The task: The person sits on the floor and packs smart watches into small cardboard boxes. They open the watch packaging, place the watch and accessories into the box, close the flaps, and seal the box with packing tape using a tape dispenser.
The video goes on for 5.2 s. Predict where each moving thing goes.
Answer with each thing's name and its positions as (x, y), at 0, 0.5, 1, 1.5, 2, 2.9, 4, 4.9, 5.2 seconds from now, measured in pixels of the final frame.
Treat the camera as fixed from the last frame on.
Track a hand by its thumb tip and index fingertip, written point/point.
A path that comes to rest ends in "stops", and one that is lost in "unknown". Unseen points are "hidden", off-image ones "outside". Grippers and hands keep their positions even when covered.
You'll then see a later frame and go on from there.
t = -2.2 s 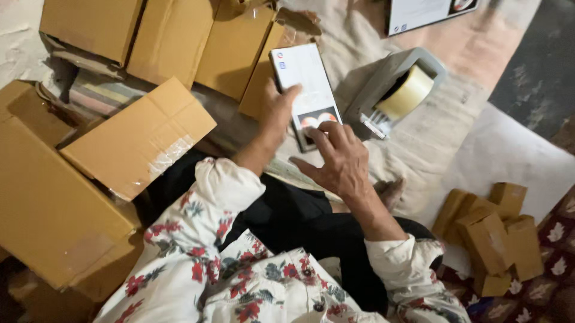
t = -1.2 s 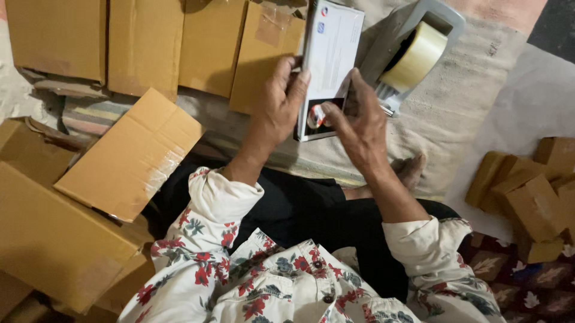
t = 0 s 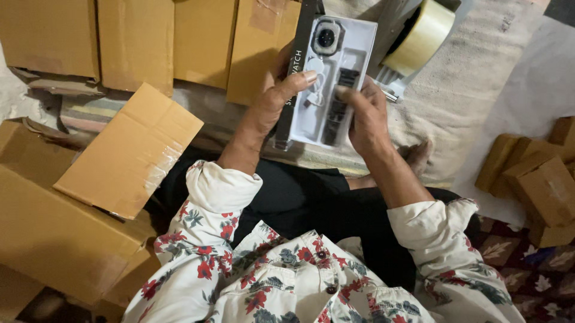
white watch tray with smart watch and accessories: (331, 83) (373, 59) (327, 59) (339, 88) (373, 91) (331, 56) (339, 88) (352, 54) (309, 81)
black smart watch box lid: (295, 72) (256, 52) (250, 54) stops
left hand: (307, 75)/(302, 43) (317, 72)/(303, 38) (267, 37)/(278, 31) (288, 52)/(296, 52) (301, 66)/(309, 81) (254, 47)/(276, 59) (314, 75)/(328, 75) (307, 79)/(313, 60) (299, 54)/(304, 51)
right hand: (345, 91)/(340, 77) (374, 81)/(378, 70) (341, 95)/(338, 83) (389, 64)/(391, 72) (287, 130)/(320, 65) (271, 146)/(295, 83) (391, 65)/(368, 66) (420, 67)/(419, 46) (344, 141)/(346, 108)

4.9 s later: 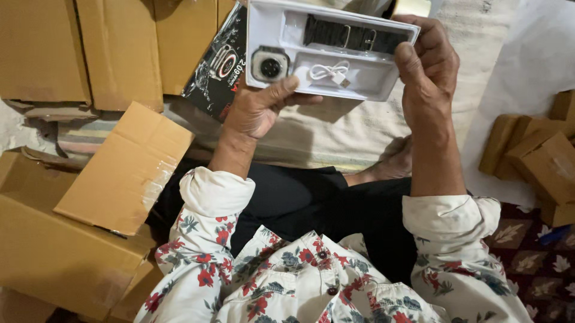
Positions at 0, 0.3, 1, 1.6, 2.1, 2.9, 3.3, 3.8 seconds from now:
white watch tray with smart watch and accessories: (328, 50) (291, 82) (311, 41) (308, 35) (457, 18) (430, 20) (316, 83) (352, 74)
black smart watch box lid: (222, 67) (222, 67) (222, 67) (222, 67) (248, 54) (282, 74) (279, 93) (374, 53)
left hand: (287, 80)/(291, 60) (276, 57)/(284, 53) (269, 53)/(285, 36) (264, 51)/(285, 47) (288, 92)/(249, 22) (292, 102)/(264, 36) (289, 89)/(287, 13) (369, 75)/outside
right hand: (396, 56)/(396, 36) (331, 137)/(333, 104) (357, 75)/(353, 60) (360, 77)/(355, 59) (496, 50)/(470, 48) (474, 45)/(457, 42) (347, 82)/(348, 67) (381, 63)/(379, 53)

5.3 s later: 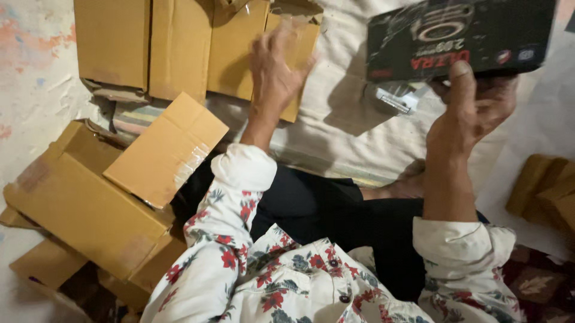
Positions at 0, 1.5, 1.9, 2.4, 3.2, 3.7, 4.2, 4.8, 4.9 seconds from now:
black smart watch box lid: (458, 38) (390, 69) (317, 95) hidden hidden hidden hidden hidden hidden
small brown cardboard box: (289, 65) (314, 126) (305, 124) (314, 120) (331, 127) (335, 130) (343, 107) (318, 139) (316, 139)
left hand: (319, 58)/(289, 23) (306, 76)/(314, 65) (312, 77)/(303, 64) (301, 76)/(288, 73) (329, 91)/(337, 74) (330, 115)/(334, 97) (332, 104)/(328, 50) (340, 135)/(370, 99) (339, 134)/(366, 100)
right hand: (458, 67)/(469, 57) (411, 82)/(456, 40) (331, 119)/(326, 95) (332, 102)/(344, 81) (339, 97)/(359, 78) (340, 98)/(349, 85) (377, 103)/(386, 98) (407, 72)/(412, 78) (418, 73)/(433, 71)

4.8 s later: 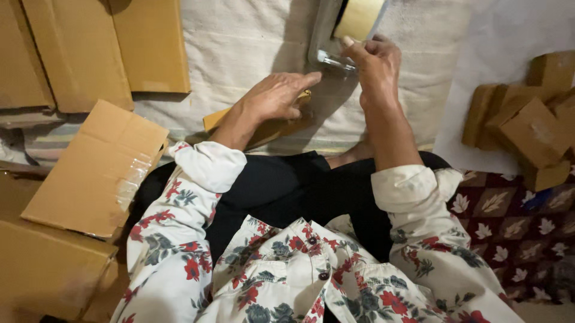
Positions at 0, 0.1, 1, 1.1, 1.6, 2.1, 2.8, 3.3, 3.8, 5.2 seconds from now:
small brown cardboard box: (270, 126) (272, 126) (256, 129) (251, 109) (216, 78) (218, 74) (228, 80) (243, 91) (231, 79) (244, 101)
strip of clear tape: hidden hidden hidden hidden (270, 80) (218, 70) (227, 82) (241, 95) (183, 67) hidden
left hand: (296, 116)/(318, 73) (295, 115)/(315, 75) (283, 110)/(288, 73) (272, 89)/(268, 53) (221, 67)/(186, 48) (226, 78)/(196, 62) (223, 107)/(225, 68) (234, 111)/(229, 75) (200, 77)/(169, 47) (196, 48)/(182, 56)
right hand: (347, 39)/(354, 44) (357, 38)/(372, 34) (327, 99)/(325, 108) (321, 102)/(321, 107) (272, 93)/(270, 102) (235, 73)/(241, 89) (230, 88)/(240, 102) (252, 110)/(261, 111) (281, 86)/(285, 76) (276, 83)/(281, 82)

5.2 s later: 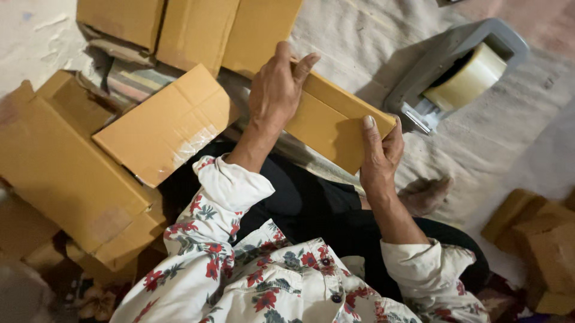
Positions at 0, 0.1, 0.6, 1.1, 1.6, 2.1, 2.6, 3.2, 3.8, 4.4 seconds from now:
small brown cardboard box: (331, 118) (356, 108) (384, 76) (411, 129) (350, 148) (318, 161) (308, 136) (348, 130) (338, 63) (318, 62)
strip of clear tape: hidden hidden (351, 32) (400, 105) (359, 124) (352, 110) (317, 67) (323, 75) hidden hidden
left hand: (316, 56)/(291, 54) (310, 52)/(287, 37) (332, 74)/(331, 48) (360, 136)/(370, 92) (353, 101)/(341, 107) (352, 111)/(335, 96) (319, 62)/(315, 56) (319, 67)/(321, 39) (328, 52)/(298, 24) (324, 46)/(302, 26)
right hand: (371, 117)/(372, 117) (378, 115)/(380, 112) (351, 128)/(340, 118) (402, 109)/(414, 104) (395, 116)/(383, 115) (356, 119)/(369, 104) (341, 131)/(352, 135) (359, 121)/(367, 109) (338, 70)/(387, 51) (360, 44)/(393, 40)

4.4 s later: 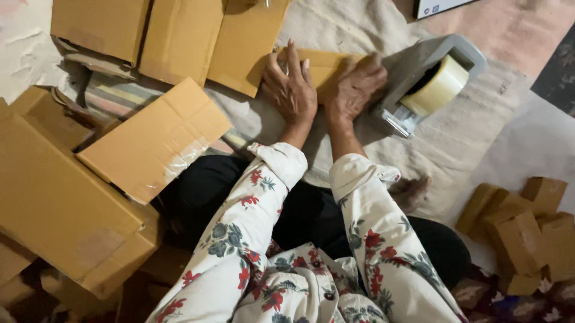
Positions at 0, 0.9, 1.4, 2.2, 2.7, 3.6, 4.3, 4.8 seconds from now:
small brown cardboard box: (323, 72) (341, 84) (319, 155) (319, 155) (319, 155) (339, 95) (325, 95) (329, 101)
grey tape dispenser with tape roll: (429, 83) (429, 83) (429, 83) (454, 84) (445, 85) stops
left hand: (308, 57)/(287, 38) (302, 99)/(304, 48) (300, 74)/(293, 51) (429, 99)/(419, 72) (372, 130)/(373, 90) (334, 63)/(302, 38) (326, 58)/(307, 53) (327, 74)/(323, 52)
right hand: (342, 54)/(372, 49) (341, 106)/(343, 63) (360, 71)/(355, 62) (499, 111)/(466, 82) (468, 138)/(466, 124) (343, 75)/(380, 70) (353, 67)/(367, 69) (335, 70)/(345, 66)

